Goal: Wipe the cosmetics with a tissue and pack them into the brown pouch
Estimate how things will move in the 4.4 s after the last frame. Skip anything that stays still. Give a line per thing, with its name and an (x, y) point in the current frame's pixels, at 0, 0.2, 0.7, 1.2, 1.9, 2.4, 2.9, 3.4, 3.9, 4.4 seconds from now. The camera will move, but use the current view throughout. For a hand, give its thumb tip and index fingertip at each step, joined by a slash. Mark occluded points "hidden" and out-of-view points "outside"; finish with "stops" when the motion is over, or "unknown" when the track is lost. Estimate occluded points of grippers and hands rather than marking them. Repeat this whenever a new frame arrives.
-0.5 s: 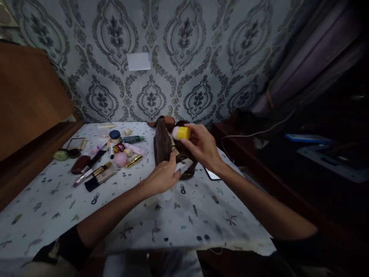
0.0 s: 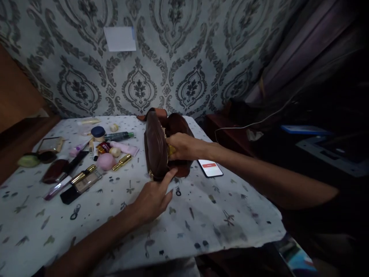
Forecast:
small yellow and pink bottle: (171, 150) (171, 154) hidden hidden (169, 159) stops
white tissue: hidden hidden hidden hidden (169, 189) (168, 189) (166, 190) (166, 189) (163, 201) (162, 203)
right hand: (170, 158)/(167, 151) (171, 163)/(170, 156) (172, 164)/(167, 159) (174, 164)/(168, 157) (177, 152)/(173, 150) unknown

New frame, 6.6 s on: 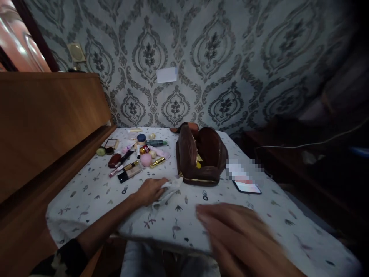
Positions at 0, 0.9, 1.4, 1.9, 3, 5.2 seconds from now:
white tissue: (170, 189) (165, 189) (168, 193) (162, 192) (86, 146) hidden
round pale pink compact with metallic rim: (132, 135) (132, 135) (132, 135) (132, 135) (132, 135) (156, 161)
left hand: (163, 187)/(168, 187) (169, 195)/(170, 186) (163, 203)/(164, 197) (160, 192)/(159, 195) (84, 147)/(83, 148) unknown
right hand: (210, 235)/(192, 223) (171, 182)/(166, 180) unknown

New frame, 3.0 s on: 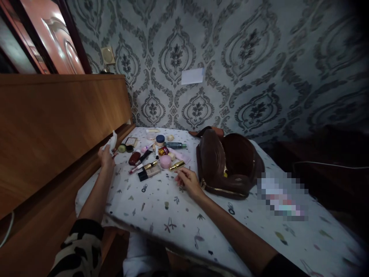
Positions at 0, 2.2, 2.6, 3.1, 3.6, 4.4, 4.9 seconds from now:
white tissue: (111, 143) hidden (193, 168) (192, 177) (182, 169) (180, 174) (181, 177)
round pale pink compact with metallic rim: (150, 136) (176, 164) (177, 167) (178, 173) (180, 178) (185, 176) (185, 181)
right hand: (176, 171)/(174, 173) (187, 160)/(181, 160) (193, 165)/(191, 161) (187, 176)/(186, 167) (188, 172)/(184, 169) (192, 171)/(187, 171) (194, 169)/(185, 175)

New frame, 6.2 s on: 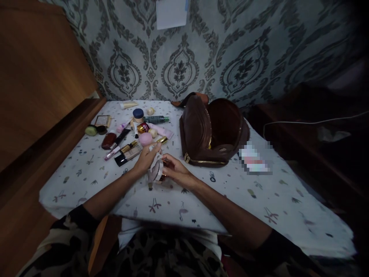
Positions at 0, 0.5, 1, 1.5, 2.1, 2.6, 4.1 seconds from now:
white tissue: (155, 169) (162, 155) (153, 155) (159, 157) (155, 156) (152, 158) (160, 153)
round pale pink compact with metallic rim: (161, 168) (168, 154) (161, 158) (164, 161) (161, 160) (160, 161) (165, 156)
left hand: (162, 142)/(159, 153) (158, 141)/(166, 144) (150, 138)/(156, 148) (157, 142)/(166, 150) (156, 137)/(164, 150) (154, 136)/(156, 146) (157, 143)/(160, 140)
right hand: (162, 169)/(160, 162) (167, 161)/(169, 144) (163, 166)/(161, 147) (169, 160)/(169, 147) (169, 157)/(169, 151) (165, 162)/(164, 151) (165, 161)/(165, 154)

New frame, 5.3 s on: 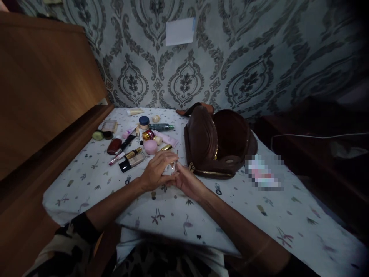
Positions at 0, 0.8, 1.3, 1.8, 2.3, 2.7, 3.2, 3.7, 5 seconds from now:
white tissue: (168, 168) (165, 162) (169, 168) (164, 163) (159, 156) (163, 160) (161, 159) (161, 158) (171, 159)
round pale pink compact with metallic rim: (172, 166) (174, 161) (178, 162) (174, 162) (170, 158) (171, 163) (170, 162) (172, 163) (177, 164)
left hand: (178, 175)/(181, 160) (172, 165)/(174, 150) (176, 178)/(182, 156) (175, 172)/(171, 145) (165, 155)/(168, 144) (174, 164)/(173, 147) (171, 160)/(174, 152) (171, 160)/(173, 150) (174, 168)/(173, 148)
right hand: (177, 163)/(169, 170) (178, 162)/(175, 158) (179, 163)/(178, 160) (176, 169)/(174, 157) (176, 164)/(169, 161) (172, 170)/(168, 160) (169, 171)/(166, 163) (170, 170)/(173, 166) (178, 164)/(173, 163)

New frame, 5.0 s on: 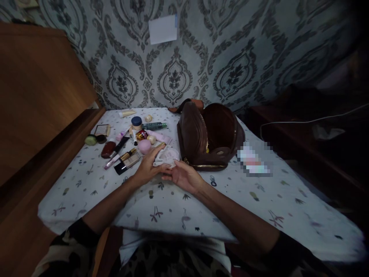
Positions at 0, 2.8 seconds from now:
white tissue: (165, 156) (168, 172)
left hand: (169, 165)/(166, 146) (174, 173)/(175, 169)
right hand: (172, 160)/(167, 160) (203, 120)/(205, 113)

